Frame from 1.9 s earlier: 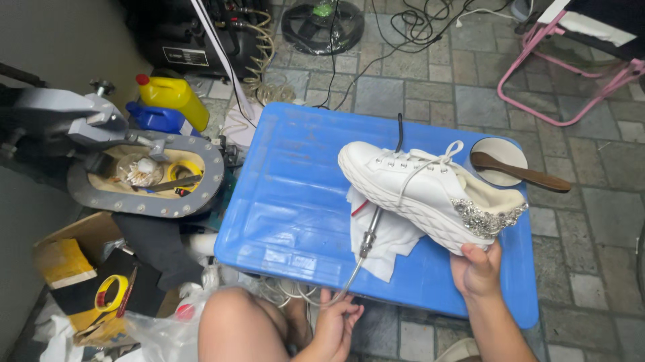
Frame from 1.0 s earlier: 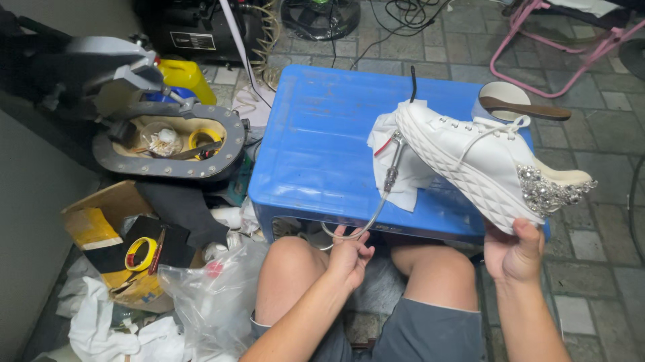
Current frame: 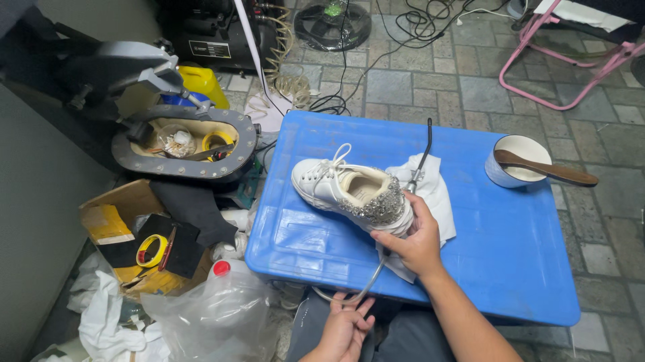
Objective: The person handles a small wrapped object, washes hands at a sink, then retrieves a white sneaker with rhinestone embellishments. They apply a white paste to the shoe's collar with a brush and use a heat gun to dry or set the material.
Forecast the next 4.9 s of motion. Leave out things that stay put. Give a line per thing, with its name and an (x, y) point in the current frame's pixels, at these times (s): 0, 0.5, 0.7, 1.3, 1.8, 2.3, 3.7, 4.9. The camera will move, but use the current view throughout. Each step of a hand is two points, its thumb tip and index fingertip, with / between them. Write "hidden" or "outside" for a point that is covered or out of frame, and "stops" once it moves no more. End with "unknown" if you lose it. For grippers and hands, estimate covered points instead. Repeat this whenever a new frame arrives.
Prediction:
white sneaker with rhinestones: (353, 194) (334, 200) (329, 196) (334, 233) (336, 226) (336, 226) (331, 225) (321, 210)
cotton swab: hidden hidden hidden hidden hidden hidden (414, 214) (527, 186)
left hand: (366, 319)/(350, 276) (323, 329)/(331, 319) (284, 262)/(270, 241) (296, 249)/(293, 252) (168, 133)/(169, 130) (177, 122)/(168, 118) (353, 249)/(307, 202) (305, 244)/(327, 191)
right hand: (375, 234)/(392, 190) (384, 164)/(355, 143) (370, 151)/(346, 138) (357, 175)/(348, 171) (409, 189)/(406, 181) (415, 202)/(412, 194) (420, 221)/(417, 215) (534, 190)/(538, 190)

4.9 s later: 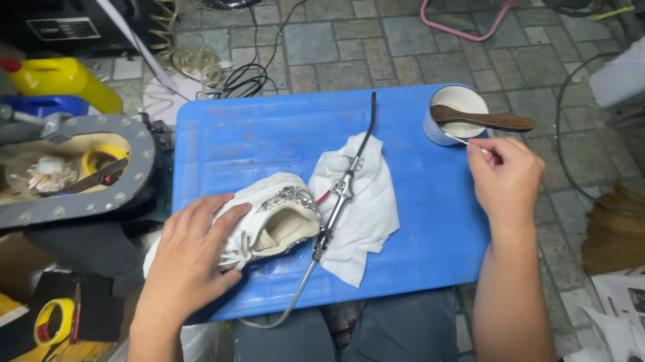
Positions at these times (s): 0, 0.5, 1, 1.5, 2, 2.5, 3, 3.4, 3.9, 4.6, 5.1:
cotton swab: (464, 142) (464, 120) (465, 139) (333, 198) (333, 198) (427, 139) (458, 131) (479, 126) (337, 202) (326, 202) (417, 141)
left hand: (236, 273)/(243, 205) (287, 273)/(246, 201) (291, 259)/(250, 200) (292, 257)/(252, 200) (292, 256)/(252, 200) (284, 259)/(253, 202) (289, 264)/(259, 209) stops
right hand: (471, 145)/(474, 144) (473, 124)/(481, 123) (480, 147)/(480, 149) (350, 193)/(343, 184) (348, 192)/(339, 184) (444, 145)/(443, 142) (481, 116)/(480, 116) (477, 127)/(478, 129) (349, 198)/(344, 192) (341, 200)/(337, 191) (434, 147)/(433, 142)

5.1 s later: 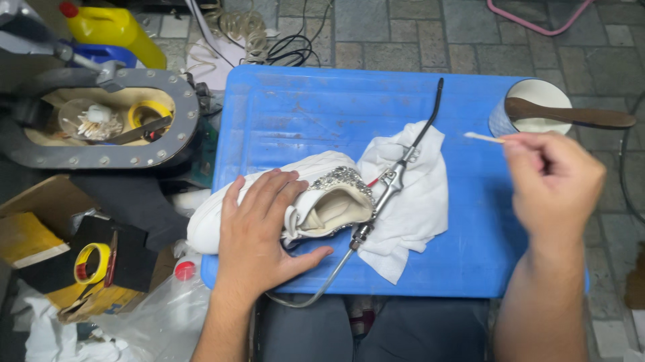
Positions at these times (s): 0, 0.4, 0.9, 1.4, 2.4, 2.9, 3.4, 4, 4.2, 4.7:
cotton swab: (486, 138) (522, 130) (562, 121) (384, 193) (370, 184) (465, 195) hidden hidden hidden hidden
dark wooden brush: (569, 115) (569, 115) (569, 115) (569, 115) (569, 115) (569, 115) (563, 107) (588, 128) (603, 113) (421, 174)
left hand: (328, 251)/(302, 185) (328, 251)/(300, 186) (327, 248)/(301, 182) (328, 247)/(299, 177) (330, 247)/(301, 178) (316, 236)/(303, 177) (314, 233)/(301, 176) (317, 230)/(301, 176) stops
right hand: (508, 148)/(507, 141) (559, 123)/(561, 122) (556, 129)/(554, 130) (403, 191)/(399, 184) (393, 187)/(391, 178) (515, 178)/(515, 163) (595, 125)/(596, 107) (620, 152)/(623, 139) (630, 146)/(630, 128) (463, 175)/(462, 156)

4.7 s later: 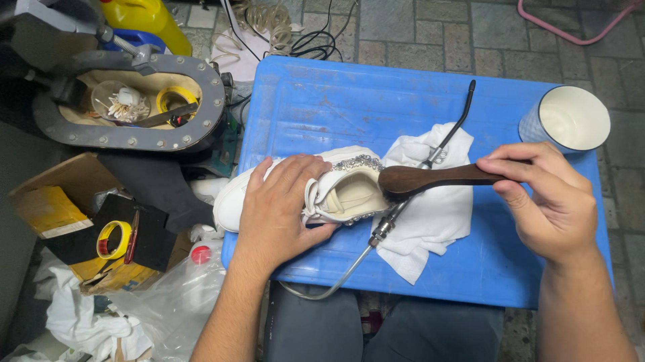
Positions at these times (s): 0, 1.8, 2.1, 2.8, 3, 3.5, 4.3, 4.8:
white sneaker with rhinestones: (310, 189) (309, 190) (302, 190) (298, 194) (306, 202) (341, 213) stops
metal air gun with red trigger and hose: (424, 166) (424, 166) (424, 166) (420, 171) (450, 168) (430, 217) (516, 242) (553, 266)
dark wooden brush: (451, 176) hidden (591, 131) stops
white cloth: (429, 206) (429, 206) (429, 206) (429, 206) (429, 206) (429, 206) (429, 206) (547, 257)
left hand: (333, 226)/(324, 166) (330, 224)/(320, 167) (335, 204)/(306, 157) (256, 219)/(245, 206) (281, 239)/(261, 224) (306, 295)/(320, 282) (285, 282)/(277, 260) (387, 301)/(372, 281)

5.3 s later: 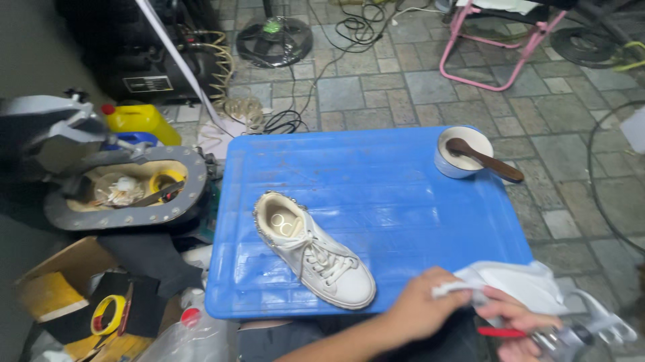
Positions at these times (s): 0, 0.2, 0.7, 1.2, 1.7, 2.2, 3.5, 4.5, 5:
white sneaker with rhinestones: (313, 251) (313, 251) (313, 251) (309, 251) (317, 253) (270, 232) (261, 220) stops
metal air gun with red trigger and hose: (564, 342) (546, 324) (392, 309) (370, 302) (390, 298) (402, 305) (394, 300) (393, 296) (391, 293)
white cloth: (509, 285) (465, 327) hidden hidden hidden hidden hidden hidden hidden
left hand: (472, 304)/(471, 295) (478, 326)/(478, 321) (210, 204)/(238, 188) (241, 174)/(296, 175) (294, 223)/(275, 191) (286, 197)/(311, 176) (325, 208)/(306, 172) stops
right hand: (537, 341)/(533, 319) (526, 298)/(496, 318) (388, 326)/(386, 311) (374, 322)/(378, 319) (403, 327)/(392, 308) (412, 334)/(403, 315) (396, 326)/(396, 316) (395, 319)/(396, 311) (394, 317)/(394, 308)

